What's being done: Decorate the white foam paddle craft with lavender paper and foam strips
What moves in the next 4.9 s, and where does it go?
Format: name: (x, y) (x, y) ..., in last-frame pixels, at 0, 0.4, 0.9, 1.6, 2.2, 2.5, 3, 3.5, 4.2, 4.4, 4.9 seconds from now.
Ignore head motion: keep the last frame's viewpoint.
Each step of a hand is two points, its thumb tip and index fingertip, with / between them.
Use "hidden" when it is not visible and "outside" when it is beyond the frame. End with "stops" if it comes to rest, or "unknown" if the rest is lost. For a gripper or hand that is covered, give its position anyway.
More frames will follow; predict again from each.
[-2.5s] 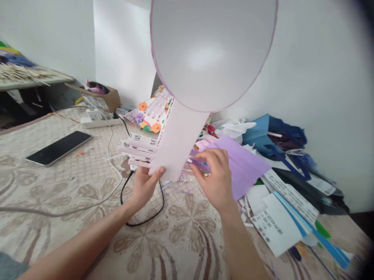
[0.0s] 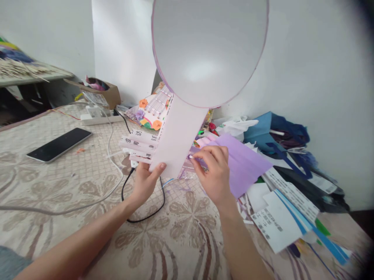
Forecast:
white foam paddle craft: (198, 80) (185, 82) (184, 82) stops
left hand: (166, 161)/(162, 154) (161, 158)/(157, 149) (162, 158)/(156, 149) (161, 159)/(158, 150) (163, 160)/(160, 152) (163, 160)/(160, 151) (163, 159)/(160, 151) (163, 160)/(160, 151) (161, 160)/(157, 150) stops

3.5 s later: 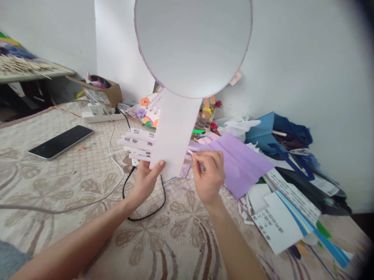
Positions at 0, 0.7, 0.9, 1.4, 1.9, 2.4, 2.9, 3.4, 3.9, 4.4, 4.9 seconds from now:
white foam paddle craft: (186, 77) (187, 79) (186, 77) (186, 78) (185, 79) (183, 81) (183, 82) (183, 82) (180, 80) (169, 83) (172, 85)
small white foam strip: (191, 152) (191, 154) (190, 153) (187, 151) (187, 152) (187, 151) (186, 151) (187, 152) (189, 152) (219, 147) (237, 142)
lavender paper strip: (197, 145) (198, 147) (197, 146) (195, 147) (195, 147) (193, 147) (193, 147) (193, 147) (193, 146) (193, 152) (196, 154)
left hand: (164, 158)/(161, 150) (163, 159)/(159, 149) (163, 159)/(158, 148) (163, 157)/(158, 147) (162, 158)/(159, 151) (162, 158)/(160, 152) (162, 157)/(159, 151) (162, 156)/(158, 150) (160, 154)/(156, 148) (155, 151)/(153, 147) (156, 152)/(155, 148)
right hand: (197, 157)/(192, 160) (198, 157)/(191, 161) (197, 157)/(191, 161) (193, 155)/(190, 159) (192, 155)/(189, 158) (192, 155)/(188, 157) (191, 155)/(188, 157) (191, 155)/(188, 152) (194, 155)/(195, 151) (217, 152)/(238, 149) (236, 146)/(261, 133)

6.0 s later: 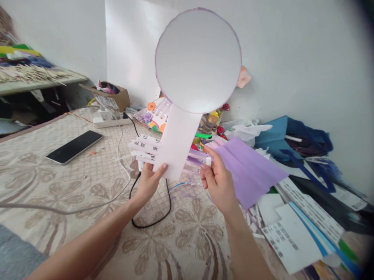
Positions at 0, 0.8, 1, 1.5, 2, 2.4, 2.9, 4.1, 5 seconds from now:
white foam paddle craft: (190, 93) (195, 91) (191, 91) (187, 92) (202, 106) (214, 117) (251, 136) (257, 159) (246, 162)
small white foam strip: (209, 162) (197, 165) (224, 158) (278, 158) (263, 155) (253, 154) (243, 152) (234, 177) (232, 175)
lavender paper strip: (198, 156) (200, 156) (200, 158) (209, 168) (174, 151) (144, 137) (156, 106) (172, 132) (172, 138)
right hand: (203, 164)/(201, 153) (194, 168)/(189, 168) (218, 158)/(212, 162) (270, 157)/(262, 166) (257, 150)/(250, 154) (219, 143)/(212, 147) (235, 152)/(229, 150) (227, 177)/(223, 169) (226, 174)/(223, 169)

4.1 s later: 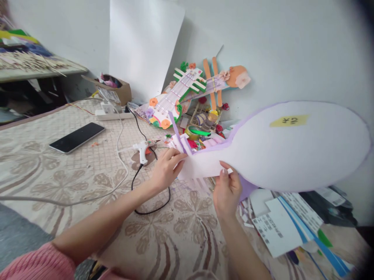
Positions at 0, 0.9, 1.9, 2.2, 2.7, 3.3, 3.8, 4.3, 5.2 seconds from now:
white foam paddle craft: (251, 154) (241, 156) (221, 159) (226, 156) (235, 154) (228, 155) (222, 154) (221, 154) (209, 170)
small white foam strip: (230, 170) (228, 168) (226, 166) (228, 168) (230, 170) (225, 168) (222, 167) (222, 169) (197, 182)
lavender paper strip: (174, 127) (174, 132) (168, 139) (165, 131) (163, 128) (162, 129) (161, 127) (161, 121) (180, 113)
left hand: (182, 160)/(188, 157) (177, 160)/(182, 156) (178, 157)/(176, 147) (178, 158)/(177, 150) (177, 159)/(175, 150) (178, 158)/(174, 152) (178, 160)/(172, 151) (179, 161)/(170, 152) (176, 163)/(171, 147)
right hand: (223, 170)/(220, 163) (222, 167)/(220, 163) (221, 165)/(218, 162) (223, 166)/(220, 163) (223, 169)/(221, 166) (220, 168)/(218, 165) (217, 167)/(215, 165) (217, 168)/(215, 166) (196, 184)/(190, 176)

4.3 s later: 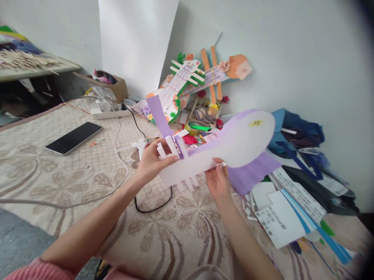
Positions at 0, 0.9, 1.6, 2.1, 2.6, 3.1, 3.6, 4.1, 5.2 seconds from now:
white foam paddle craft: (222, 149) (208, 165) (215, 167) (221, 167) (223, 168) (222, 168) (220, 167) (218, 172) (218, 172)
white hot glue gun: (141, 147) (141, 147) (141, 147) (141, 147) (141, 147) (141, 147) (141, 147) (141, 147) (99, 144)
small white foam strip: (223, 164) (199, 179) (176, 131) (175, 138) (175, 138) (175, 138) (175, 138) hidden hidden
lavender paper strip: (159, 117) (178, 108) (186, 112) (184, 111) (195, 120) (190, 120) (191, 120) (190, 120) (196, 120)
left hand: (180, 158)/(169, 149) (176, 160)/(171, 144) (178, 163)/(174, 145) (177, 163)/(174, 144) (177, 163)/(175, 143) (177, 162)/(176, 143) (177, 162)/(174, 145) (140, 141)/(141, 137) (114, 153)/(105, 155)
right hand: (219, 164)/(216, 161) (197, 180)/(191, 173) (176, 125)/(185, 135) (180, 124)/(184, 132) (189, 126)/(191, 135) (186, 123)/(188, 133) (187, 123)/(188, 132) (188, 124)/(191, 134) (194, 124)/(194, 134)

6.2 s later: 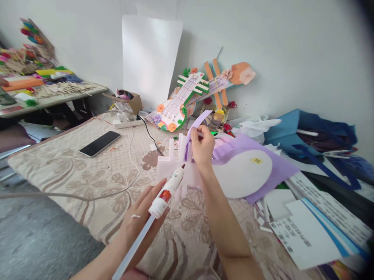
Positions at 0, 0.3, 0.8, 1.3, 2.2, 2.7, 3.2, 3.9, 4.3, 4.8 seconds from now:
white hot glue gun: (166, 194) (172, 192) (174, 190) (176, 188) (174, 188) (175, 189) (174, 189) (171, 192) (138, 153) (153, 145)
left hand: (162, 209)/(165, 182) (163, 209)/(167, 181) (161, 205)/(168, 178) (164, 203)/(170, 178) (163, 202)/(169, 178) (163, 203)/(169, 178) (162, 203)/(169, 179) (159, 203)/(165, 178) (144, 163)/(140, 174) (157, 150)/(154, 154)

